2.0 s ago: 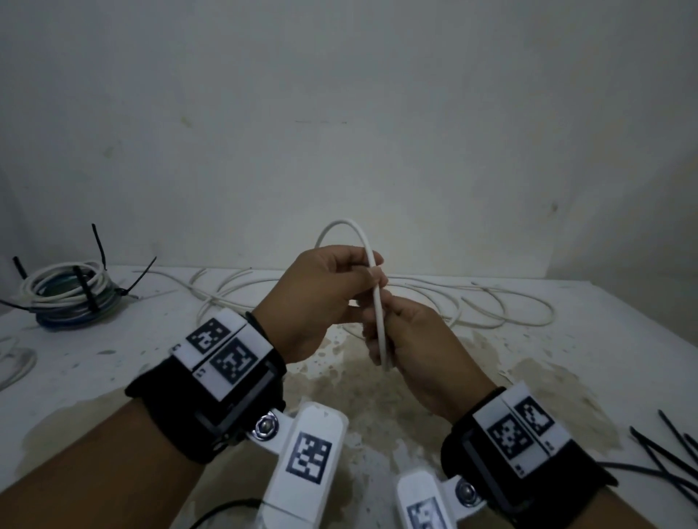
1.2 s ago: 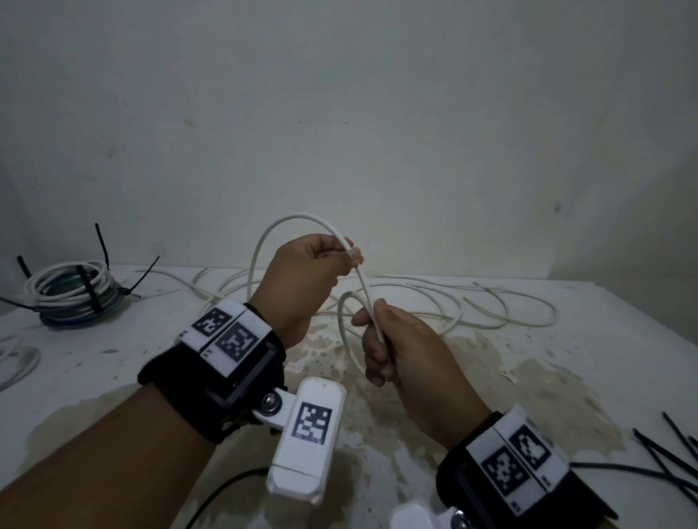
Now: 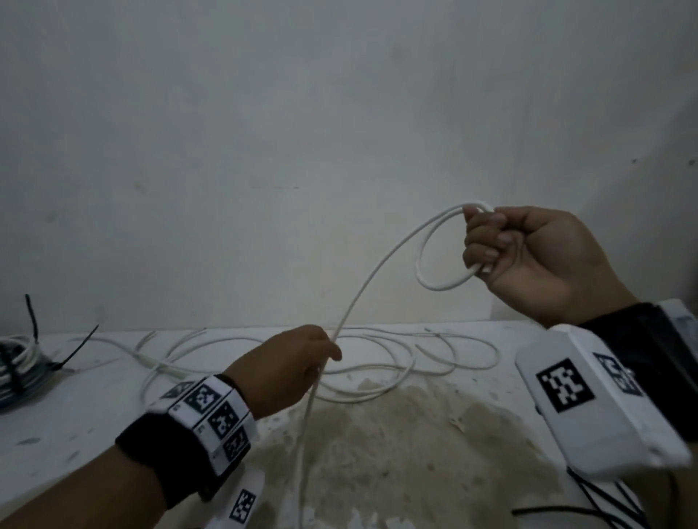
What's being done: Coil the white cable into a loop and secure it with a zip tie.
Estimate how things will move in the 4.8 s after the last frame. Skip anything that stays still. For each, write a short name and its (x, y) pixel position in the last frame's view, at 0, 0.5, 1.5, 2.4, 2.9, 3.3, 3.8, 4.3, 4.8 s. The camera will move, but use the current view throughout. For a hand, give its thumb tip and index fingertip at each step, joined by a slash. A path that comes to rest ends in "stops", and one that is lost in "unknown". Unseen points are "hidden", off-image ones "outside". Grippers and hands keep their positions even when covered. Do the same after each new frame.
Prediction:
white cable: (428, 231) (381, 306) (331, 344) (336, 388) (330, 384) (321, 395) (272, 336) (265, 366) (292, 412)
left hand: (319, 358)/(342, 358) (312, 352)/(317, 366) (336, 323)/(339, 344) (346, 311)/(344, 332) (326, 320)/(333, 354) (314, 326)/(324, 353) (237, 292)/(253, 305) (237, 310)/(254, 331) (281, 349)/(296, 383)
right hand: (493, 216)/(473, 205) (430, 286)/(428, 277) (338, 339)/(322, 358) (342, 326)/(328, 356) (341, 321)/(333, 340) (320, 319)/(316, 316) (285, 439)/(313, 459) (353, 352)/(351, 345) (321, 355)/(305, 347)

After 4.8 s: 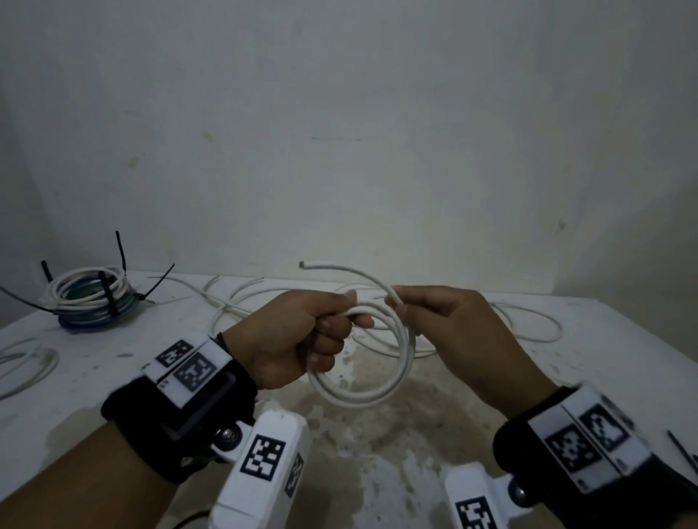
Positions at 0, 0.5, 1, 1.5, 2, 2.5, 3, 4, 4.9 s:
white cable: (363, 351) (373, 356) (423, 362) (514, 421) (460, 409) (460, 409) (411, 365) (403, 390) (419, 395)
black zip tie: hidden hidden hidden hidden (650, 491) (640, 464) (447, 399) (392, 336) (427, 339)
left hand: (353, 291)/(368, 325) (365, 298)/(382, 326) (403, 294)/(424, 330) (498, 365)/(513, 377) (434, 360)/(449, 363) (434, 362)/(455, 366) (384, 331)/(394, 336) (393, 336)/(401, 341) (421, 339)/(432, 357)
right hand: (394, 301)/(379, 291) (392, 308)/(370, 290) (443, 314)/(427, 296) (538, 375)/(521, 354) (665, 460)/(671, 458) (680, 484)/outside (468, 410)/(471, 432) (409, 352)/(407, 353) (441, 332)/(431, 318)

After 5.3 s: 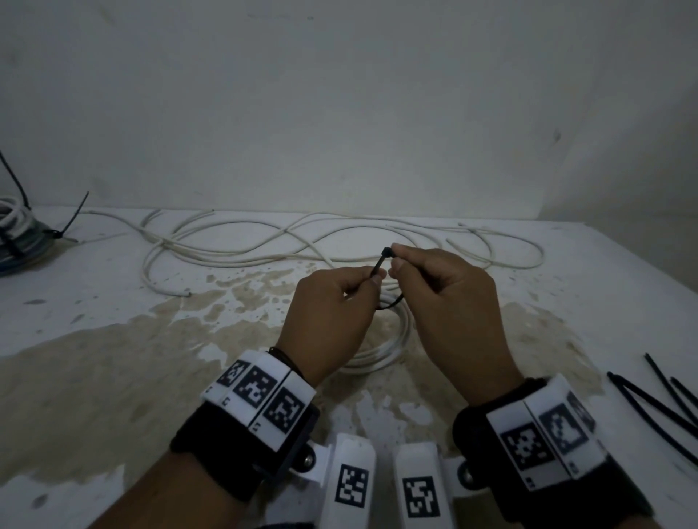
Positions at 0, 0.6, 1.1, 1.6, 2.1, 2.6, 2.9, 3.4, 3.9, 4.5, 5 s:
white cable: (375, 333) (383, 333) (388, 335) (388, 336) (384, 333) (386, 330) (388, 330) (386, 329) (400, 339) (395, 345) (381, 346)
black zip tie: (384, 267) (395, 272) (401, 276) (403, 273) (401, 278) (406, 270) (403, 266) (411, 261) (403, 287) (406, 280) (393, 268)
left hand: (377, 270)/(394, 285) (380, 274)/(392, 282) (390, 278)/(406, 286) (390, 282)/(402, 302) (388, 278)/(402, 294) (396, 266)/(403, 261) (400, 279)/(401, 260) (392, 290)/(398, 277) (390, 283)/(392, 291) (398, 284)/(404, 284) (362, 285)/(379, 285)
right hand: (398, 259)/(386, 241) (399, 261)/(391, 259) (390, 272)/(393, 295) (388, 274)/(393, 294) (390, 271)/(389, 285) (397, 260)/(394, 266) (404, 261)/(391, 268) (425, 241)/(419, 248) (408, 275)/(398, 278) (403, 271)/(396, 274) (387, 277)/(380, 289)

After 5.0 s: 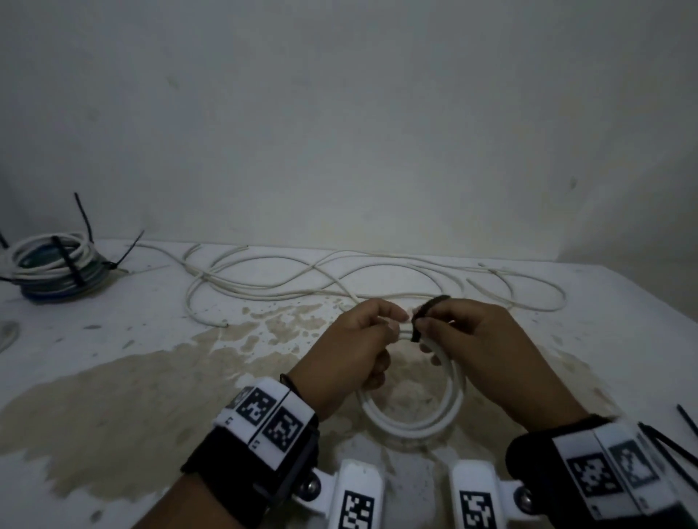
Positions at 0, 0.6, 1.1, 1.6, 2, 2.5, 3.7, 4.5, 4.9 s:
white cable: (411, 384) (244, 364) (23, 328) outside outside outside hidden hidden outside
black zip tie: (423, 311) (196, 278) outside outside outside outside hidden hidden outside
white cable: (318, 269) (318, 269) (318, 269) (318, 269) (318, 269) (318, 269) (353, 313) (383, 289) (395, 251)
left hand: (393, 324)/(409, 326) (159, 345)/(181, 320) outside outside outside outside (355, 293)/(356, 286) (383, 270)/(385, 270) (325, 239)/(314, 259)
right hand: (417, 318)/(412, 330) (218, 312)/(199, 299) (9, 311)/outside outside outside/(3, 328) outside (432, 315)/(422, 322) (433, 282)/(426, 281) (498, 246)/(489, 240)

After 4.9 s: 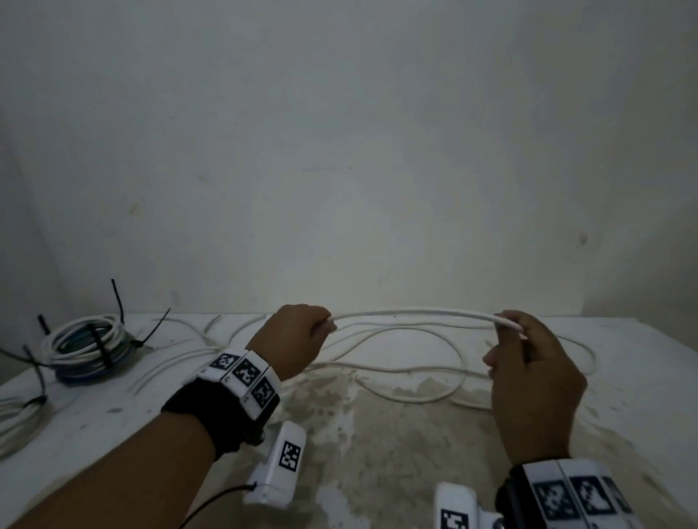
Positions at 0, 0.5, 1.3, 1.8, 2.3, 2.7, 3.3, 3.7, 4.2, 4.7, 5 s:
white cable: (409, 312) (374, 180) (431, 218) (407, 263) (308, 322) (304, 270) (255, 305) (231, 326) (261, 282) (211, 297) (216, 326)
left hand: (335, 317)/(325, 336) (304, 170)/(310, 177) (359, 361)/(348, 340) (241, 299)/(249, 331) (137, 234)/(165, 243) (123, 231)/(168, 241) (53, 200)/(92, 221) (146, 269)/(174, 298) (100, 286)/(117, 314) (74, 258)/(86, 284) (121, 292)/(136, 308)
right hand: (504, 322)/(496, 315) (398, 308)/(404, 319) (352, 246)/(339, 256) (446, 260)/(435, 282) (377, 349)/(408, 342) (256, 291)/(267, 288) (260, 352)/(239, 325) (192, 334)/(182, 334) (303, 301)/(295, 262) (279, 322)/(297, 293) (169, 293)/(164, 280)

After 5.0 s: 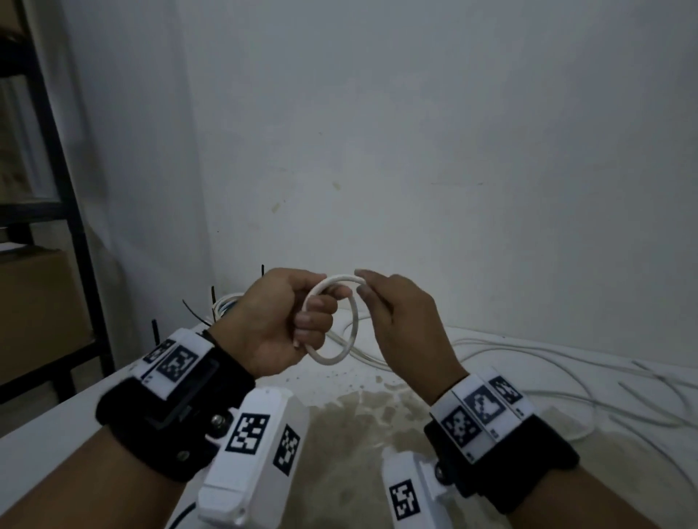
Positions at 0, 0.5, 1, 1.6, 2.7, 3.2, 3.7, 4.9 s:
white cable: (332, 317) (346, 314) (350, 301) (309, 272) (355, 324) (357, 321) (370, 312) (587, 283)
left hand: (328, 279)/(346, 294) (338, 263)/(339, 289) (330, 247)/(328, 282) (264, 215)/(282, 237) (352, 245)/(354, 295) (342, 240)/(352, 311) (348, 264)/(356, 290) (424, 288)/(433, 283)
right hand: (362, 285)/(349, 273) (379, 285)/(365, 280) (387, 281)/(390, 318) (421, 382)/(393, 372) (382, 278)/(368, 268) (370, 268)/(354, 304) (385, 263)/(357, 265) (660, 243)/(627, 248)

